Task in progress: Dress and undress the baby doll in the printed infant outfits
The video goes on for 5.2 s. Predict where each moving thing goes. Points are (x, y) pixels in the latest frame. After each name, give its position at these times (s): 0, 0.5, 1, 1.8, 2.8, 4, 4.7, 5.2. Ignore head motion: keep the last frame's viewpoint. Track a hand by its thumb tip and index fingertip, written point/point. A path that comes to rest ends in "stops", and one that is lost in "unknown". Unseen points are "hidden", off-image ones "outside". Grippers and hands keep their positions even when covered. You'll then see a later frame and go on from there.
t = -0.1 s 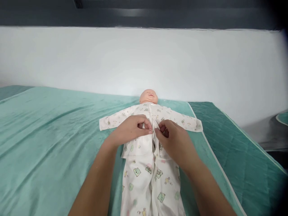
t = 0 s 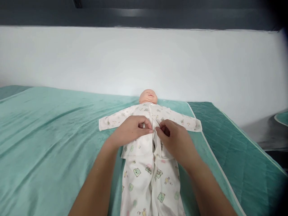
left hand: (154, 130)/(151, 132) (156, 128)/(156, 130) (156, 129)/(154, 129) (157, 129)/(153, 129) (151, 129)/(154, 126) (154, 128)/(153, 131) (152, 130)/(152, 133) (152, 131)/(152, 134)
right hand: (159, 129)/(163, 134) (159, 126)/(161, 135) (159, 125)/(160, 136) (161, 122)/(157, 129) (157, 124)/(155, 132) (158, 123)/(156, 130) (160, 123)/(157, 129) (163, 123)/(161, 128)

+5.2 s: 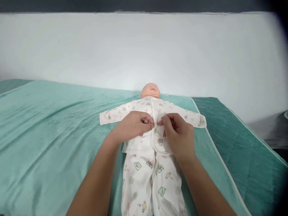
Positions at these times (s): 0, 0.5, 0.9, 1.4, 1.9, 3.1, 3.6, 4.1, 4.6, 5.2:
left hand: (154, 126)/(154, 129) (151, 126)/(153, 128) (151, 126)/(153, 128) (153, 123)/(153, 126) (132, 104)/(133, 104) (97, 118)/(99, 106) (100, 123)/(92, 116) (102, 130)/(94, 124) (101, 130)/(97, 126) (100, 131)/(97, 127)
right hand: (165, 118)/(163, 123) (159, 123)/(159, 125) (158, 127)/(157, 125) (158, 126)/(158, 123) (175, 112)/(174, 106) (199, 132)/(200, 122) (208, 135)/(213, 122) (182, 175)/(177, 159) (175, 165)/(168, 160) (157, 155)/(153, 157)

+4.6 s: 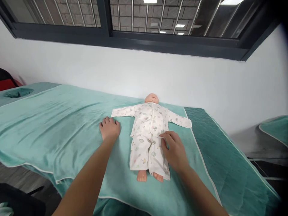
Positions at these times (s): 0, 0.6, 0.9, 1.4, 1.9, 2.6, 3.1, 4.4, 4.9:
right hand: (164, 139)/(160, 137) (154, 133)/(151, 135) (153, 139)/(148, 139) (149, 168)/(145, 168) (151, 168)/(150, 171) (167, 177)/(166, 166) (170, 181)/(168, 179) (157, 188)/(153, 175) (164, 178)/(162, 163)

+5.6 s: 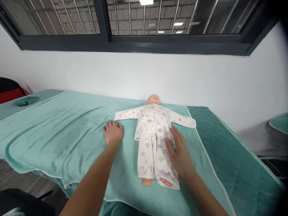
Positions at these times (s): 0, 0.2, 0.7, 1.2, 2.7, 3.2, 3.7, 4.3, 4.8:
bunched white outfit with teal prints: (14, 212) (14, 212) (14, 212) (14, 212) hidden hidden (188, 158) (222, 163) (197, 134)
right hand: (166, 139)/(169, 127) (158, 117)/(158, 110) (152, 109)/(150, 108) (153, 111)/(152, 106) (183, 153)/(184, 143) outside/(130, 215) (196, 161)/(202, 137) (190, 146)/(194, 133) (158, 106)/(157, 104)

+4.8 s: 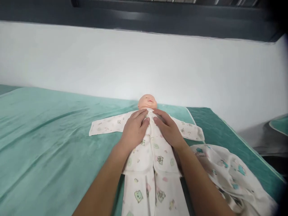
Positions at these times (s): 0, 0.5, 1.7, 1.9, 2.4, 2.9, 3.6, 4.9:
left hand: (149, 117)/(151, 110) (148, 118)/(151, 111) (149, 121)/(153, 119) (150, 122)/(153, 120) (152, 124)/(154, 121) (152, 124)/(154, 123) (151, 126)/(151, 131) (153, 142)/(153, 142)
right hand: (155, 116)/(153, 111) (156, 119)/(152, 114) (160, 126)/(156, 123) (159, 129)/(154, 124) (157, 131)/(150, 124) (156, 130)/(154, 126) (159, 131)/(159, 132) (156, 139)/(157, 141)

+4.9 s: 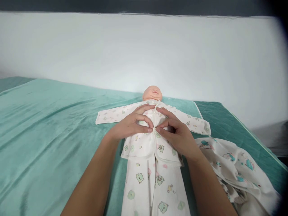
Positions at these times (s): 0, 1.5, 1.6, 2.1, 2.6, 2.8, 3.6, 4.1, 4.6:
baby doll: (153, 129) (153, 129) (153, 129) (153, 129) (153, 129) (153, 129) (153, 129) (151, 130) (160, 129)
white printed baby shirt: (153, 132) (153, 133) (153, 133) (153, 122) (127, 129) (125, 127) (126, 130) (125, 132) (129, 128)
white printed baby pants: (155, 187) (155, 187) (155, 187) (155, 187) (155, 187) (155, 187) (155, 187) (155, 187) (154, 180)
left hand: (154, 131)/(154, 131) (155, 130)/(155, 129) (155, 129)/(155, 129) (127, 105)/(125, 101) (126, 107)/(126, 109) (118, 108)/(119, 108) (120, 113)/(128, 107) (121, 112)/(128, 109) (119, 112)/(126, 107)
right hand: (158, 128)/(159, 131) (163, 131)/(161, 130) (164, 128)/(163, 128) (187, 117)/(191, 111) (174, 118)/(171, 111) (176, 118)/(171, 111) (179, 113)/(174, 111) (128, 113)/(129, 110) (142, 106)/(139, 104)

